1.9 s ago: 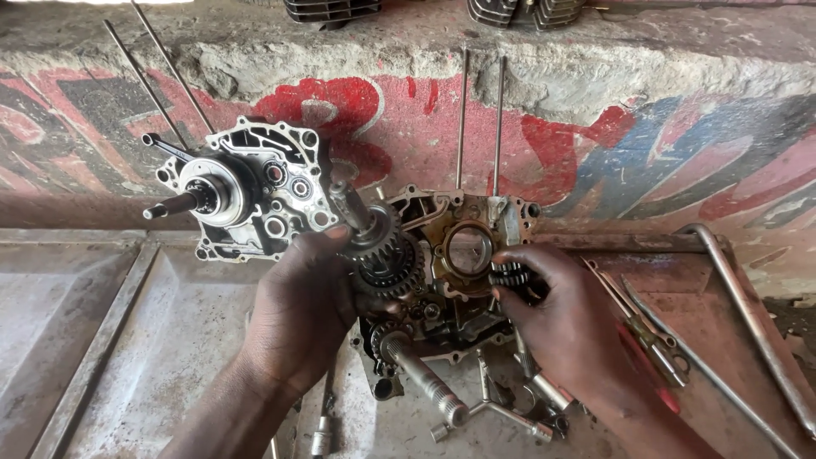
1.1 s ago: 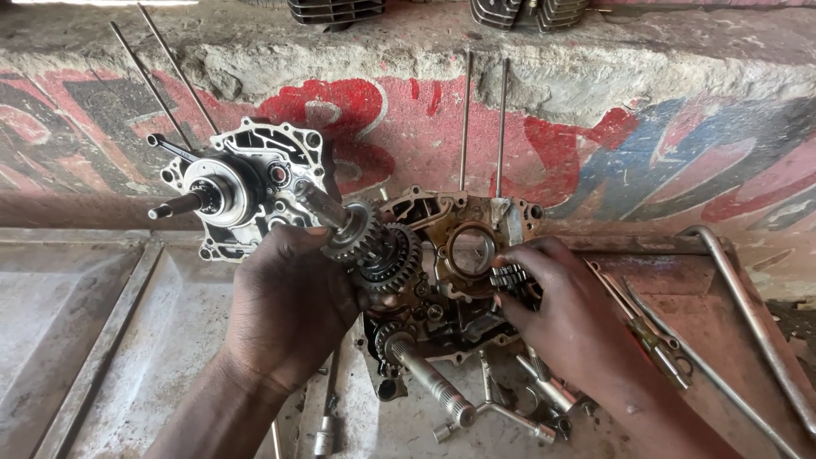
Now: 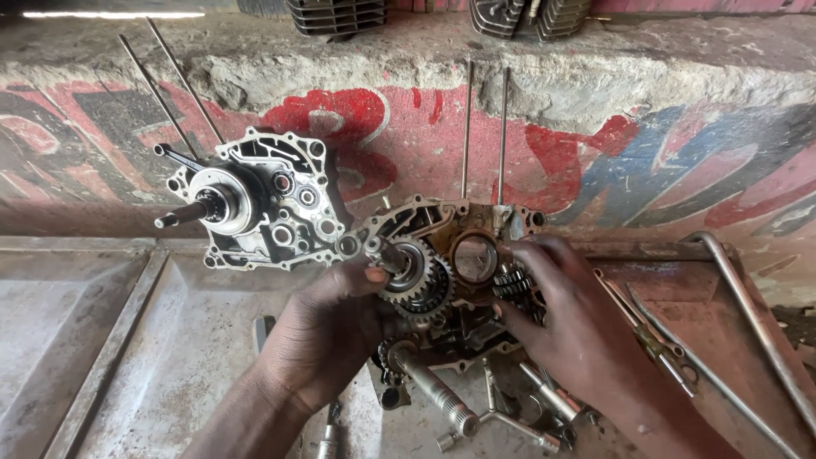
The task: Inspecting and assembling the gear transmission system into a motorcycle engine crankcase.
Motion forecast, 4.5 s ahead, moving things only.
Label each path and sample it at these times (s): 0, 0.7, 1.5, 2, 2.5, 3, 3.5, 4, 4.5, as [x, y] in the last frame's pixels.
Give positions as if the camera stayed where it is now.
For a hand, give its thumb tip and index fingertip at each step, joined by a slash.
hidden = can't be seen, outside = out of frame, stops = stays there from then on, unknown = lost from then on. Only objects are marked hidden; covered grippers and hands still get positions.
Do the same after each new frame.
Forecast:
gear shaft with large perforated gear: [412, 274] [449, 312] [479, 284] [468, 294] [478, 302] [478, 282] [409, 293] [412, 290] [405, 290]
splined shaft with small gears: [515, 288] hidden hidden hidden hidden hidden [509, 308] stops
oil-stained crankcase half with two studs: [454, 293] [454, 293] [454, 293] [454, 293] [454, 293] [454, 293] [424, 300] [412, 299] [416, 300]
left hand: [381, 279]/[410, 255] [432, 275]/[447, 307] [456, 321]/[467, 311] [453, 309]/[448, 322] [469, 315]/[453, 332] [312, 216]/[327, 229] [366, 237]/[328, 238] [366, 255]/[379, 250] [377, 261]/[390, 245]
right hand: [498, 313]/[502, 248] [435, 365]/[449, 278] [475, 318]/[491, 241] [499, 310]/[469, 250] [496, 311]/[466, 274] [511, 285]/[469, 269] [433, 297]/[415, 313] [438, 293]/[415, 324] [426, 290]/[413, 302]

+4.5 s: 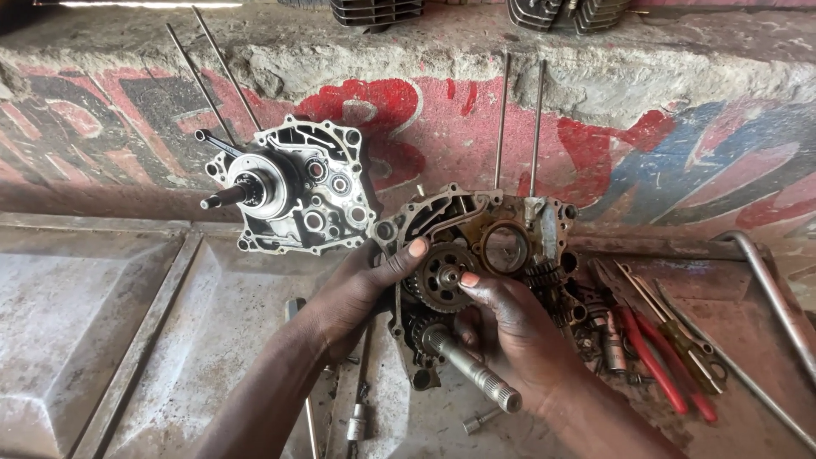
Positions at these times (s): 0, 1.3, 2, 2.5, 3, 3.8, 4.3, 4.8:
gear shaft with large perforated gear: [442, 277] [444, 294] [446, 287] stops
left hand: [424, 245]/[429, 232] [436, 285]/[430, 235] [444, 298]/[438, 241] [441, 293]/[441, 244] [442, 290]/[441, 241] [416, 237]/[421, 242] [412, 236]/[420, 241] [417, 240]/[431, 250]
right hand: [464, 277]/[449, 289] [464, 282]/[434, 299] [463, 283]/[433, 274] [463, 293]/[452, 281] [459, 314]/[447, 277] [446, 305]/[444, 285] [445, 301]/[450, 288] [445, 303]/[451, 283]

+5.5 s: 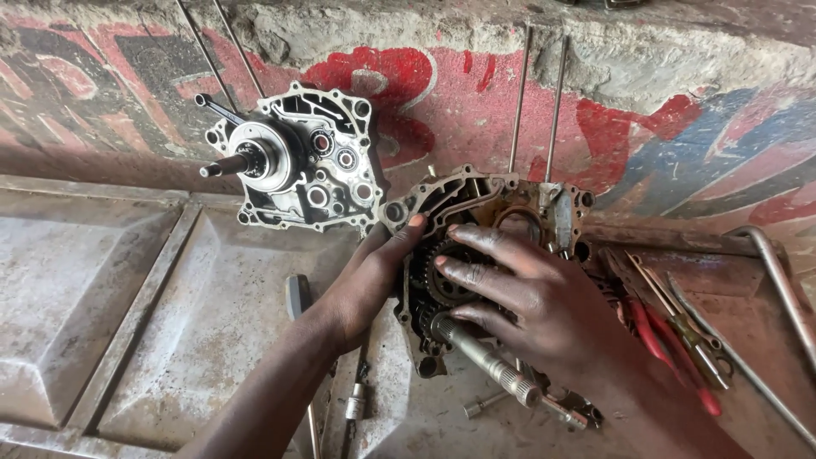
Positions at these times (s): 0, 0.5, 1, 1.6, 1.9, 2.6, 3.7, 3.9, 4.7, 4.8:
red-handled pliers: [650, 334] [650, 334] [650, 334] [650, 334] [650, 334] [650, 334] [650, 334] [650, 334] [670, 310] [668, 309]
yellow-handled screwdriver: [687, 335] [687, 335] [687, 335] [687, 335] [725, 356] [678, 329] [709, 348] stops
left hand: [421, 216]/[430, 225] [420, 224]/[428, 229] [467, 289]/[449, 206] [483, 273]/[457, 204] [449, 231]/[379, 231] [435, 219]/[442, 230] [435, 227]/[453, 237] [437, 226]/[456, 237] [439, 227]/[451, 230] [438, 228]/[448, 234]
right hand: [459, 317]/[438, 258] [464, 280]/[461, 250] [501, 262]/[496, 256] [655, 311]/[669, 279] [633, 310]/[665, 281] [661, 295]/[651, 274] [698, 302]/[684, 272] [692, 307]/[681, 309] [631, 301]/[645, 307] [625, 303]/[647, 307]

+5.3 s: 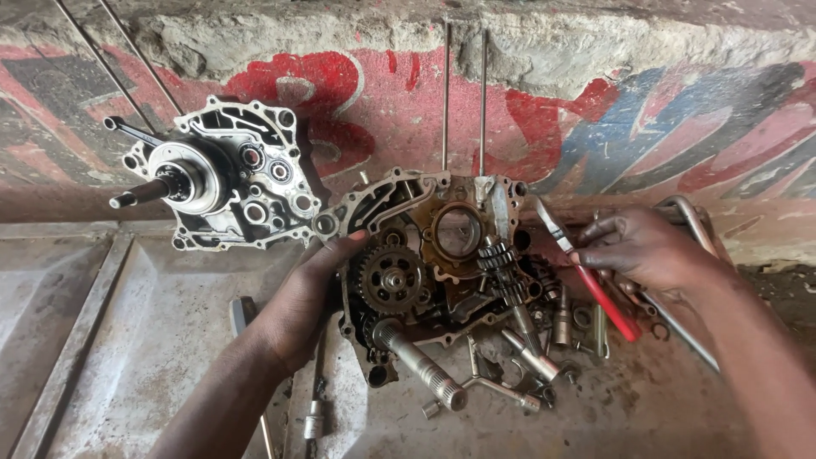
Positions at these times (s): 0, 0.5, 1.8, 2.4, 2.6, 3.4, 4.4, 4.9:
oil-stained crankcase half with two studs: [427, 265] [432, 265] [469, 272] [433, 266] stops
red-handled pliers: [585, 268] [598, 238] [603, 201] [426, 285] [421, 287] [450, 286] [428, 293] [427, 295]
left hand: [365, 232]/[388, 238] [363, 227]/[402, 237] [389, 222]/[435, 233] [322, 211]/[361, 215] [314, 210]/[354, 214] [316, 208]/[377, 209] [319, 214]/[338, 211] [326, 215]/[341, 214]
right hand: [576, 264]/[576, 253] [604, 237]/[593, 229] [625, 180]/[594, 168] [445, 293]/[456, 270] [450, 296]/[448, 267] [457, 296]/[463, 303] [430, 325]/[433, 294] [439, 319]/[450, 320]

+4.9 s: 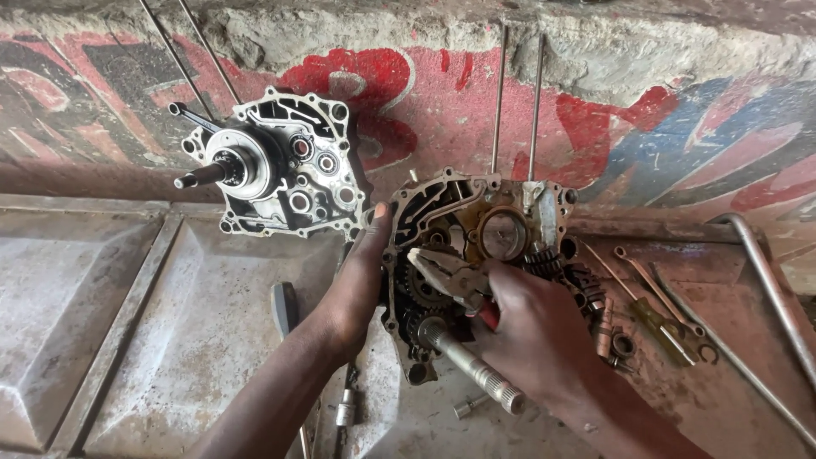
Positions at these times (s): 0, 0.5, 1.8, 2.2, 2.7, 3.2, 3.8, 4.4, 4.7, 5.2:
splined shaft with small gears: [544, 266] [544, 266] [544, 266] [544, 266] [544, 266] [544, 266] [567, 278] [560, 261] [557, 234] [525, 224]
red-handled pliers: [468, 292] [462, 294] [486, 365] [495, 370] [497, 374] [512, 387] stops
left hand: [379, 205]/[385, 207] [386, 208]/[379, 214] [465, 271]/[448, 213] [448, 244]/[438, 215] [452, 251]/[450, 223] [451, 252]/[447, 221] [450, 251]/[447, 219] [450, 252]/[449, 222] stops
right hand: [476, 318]/[488, 320] [496, 316]/[493, 322] [466, 421]/[507, 401] [490, 417]/[518, 402] [460, 425]/[521, 395] [545, 313]/[581, 247] [546, 312]/[546, 247] [561, 280]/[537, 199] [558, 218]/[511, 238] [521, 204]/[486, 236]

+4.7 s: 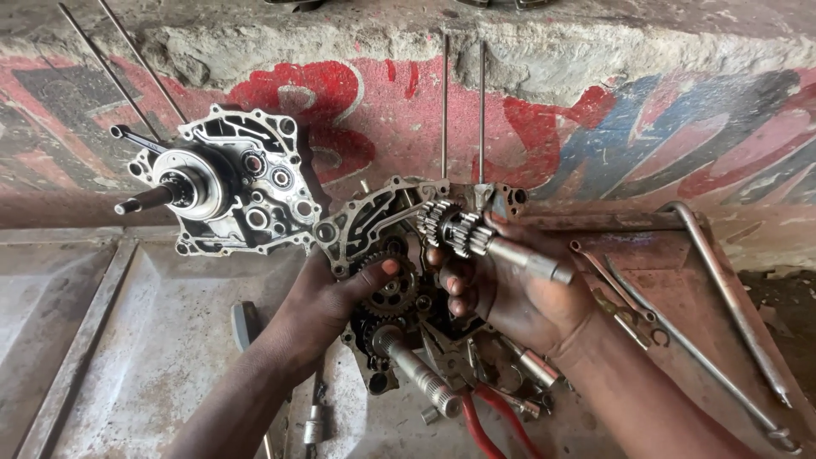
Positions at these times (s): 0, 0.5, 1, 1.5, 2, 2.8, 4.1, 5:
gear shaft with large perforated gear: [388, 286] [386, 286] [387, 288] [386, 285] [386, 286] [387, 283] [368, 283] [375, 287]
splined shaft with small gears: [478, 238] [456, 229] [420, 237] [410, 235] [427, 231] [427, 237] [452, 234] [458, 242]
left hand: [396, 261]/[395, 233] [393, 263]/[393, 235] [395, 264]/[392, 234] [396, 262]/[386, 232] [377, 249]/[360, 228] [353, 293]/[368, 254] [400, 278]/[364, 235] [360, 310]/[397, 252]
right hand: [494, 219]/[452, 242] [463, 208]/[432, 241] [430, 216]/[423, 239] [426, 227]/[419, 242] [437, 225]/[436, 215] [447, 213]/[436, 210] [470, 209]/[451, 211] [473, 214]/[448, 221]

